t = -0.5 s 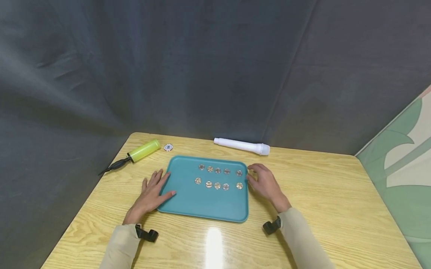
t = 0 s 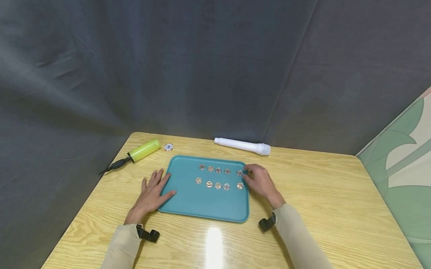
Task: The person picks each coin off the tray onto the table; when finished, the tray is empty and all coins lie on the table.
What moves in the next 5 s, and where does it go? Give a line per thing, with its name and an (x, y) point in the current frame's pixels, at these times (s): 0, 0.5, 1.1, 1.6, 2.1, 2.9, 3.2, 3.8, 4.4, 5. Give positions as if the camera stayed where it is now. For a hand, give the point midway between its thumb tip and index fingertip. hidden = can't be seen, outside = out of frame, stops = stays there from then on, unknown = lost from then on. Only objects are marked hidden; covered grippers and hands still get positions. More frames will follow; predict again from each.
silver coin: (240, 173) (239, 173) (239, 173) (239, 173) (241, 174) (248, 172) (251, 172) stops
right hand: (248, 172) (244, 172) (243, 171) (243, 171) (245, 173) (254, 170) (258, 169) (263, 170) stops

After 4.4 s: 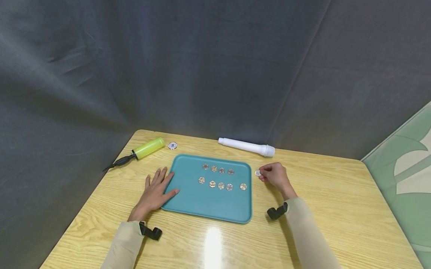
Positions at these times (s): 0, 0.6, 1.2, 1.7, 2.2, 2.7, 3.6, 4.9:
right hand: (265, 171) (265, 171) (267, 169) (261, 164) (253, 164) (246, 164) (237, 168) (233, 169)

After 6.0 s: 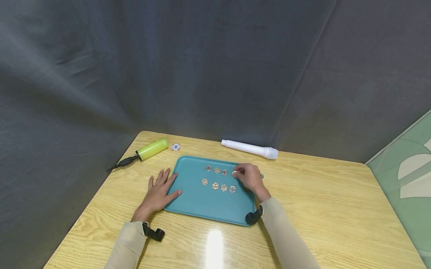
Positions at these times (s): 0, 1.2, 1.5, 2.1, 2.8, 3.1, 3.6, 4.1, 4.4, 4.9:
silver coin: (235, 174) (247, 170) (254, 170) (267, 173) (272, 175) stops
right hand: (238, 172) (253, 167) (261, 167) (274, 170) (279, 173) (280, 175) (279, 175) (277, 176) (278, 175) (279, 170)

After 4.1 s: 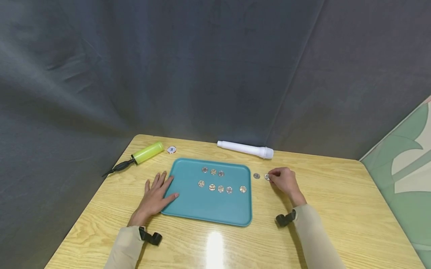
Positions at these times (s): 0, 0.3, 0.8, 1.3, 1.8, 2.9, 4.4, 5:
right hand: (274, 175) (274, 175) (275, 170) (260, 166) (243, 169) (226, 172) (222, 172) (223, 175)

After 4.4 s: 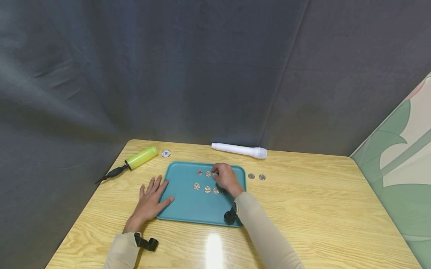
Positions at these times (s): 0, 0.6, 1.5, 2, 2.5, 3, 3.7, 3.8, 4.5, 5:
silver coin: (215, 176) (216, 176) (219, 176) (222, 176) (229, 175) (237, 175) (253, 174) (255, 174) (268, 175) (271, 177)
right hand: (217, 174) (218, 176) (223, 175) (227, 173) (235, 171) (243, 172) (260, 171) (261, 171) (275, 173) (278, 174)

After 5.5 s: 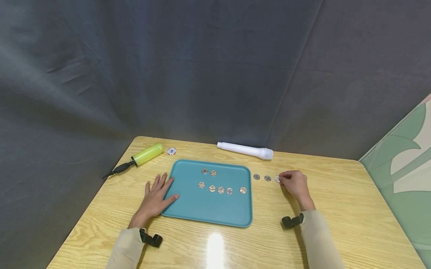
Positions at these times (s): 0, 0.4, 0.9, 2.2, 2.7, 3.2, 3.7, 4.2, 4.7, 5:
right hand: (285, 177) (285, 177) (285, 175) (251, 166) (239, 167) (230, 170) (223, 173) (217, 171) stops

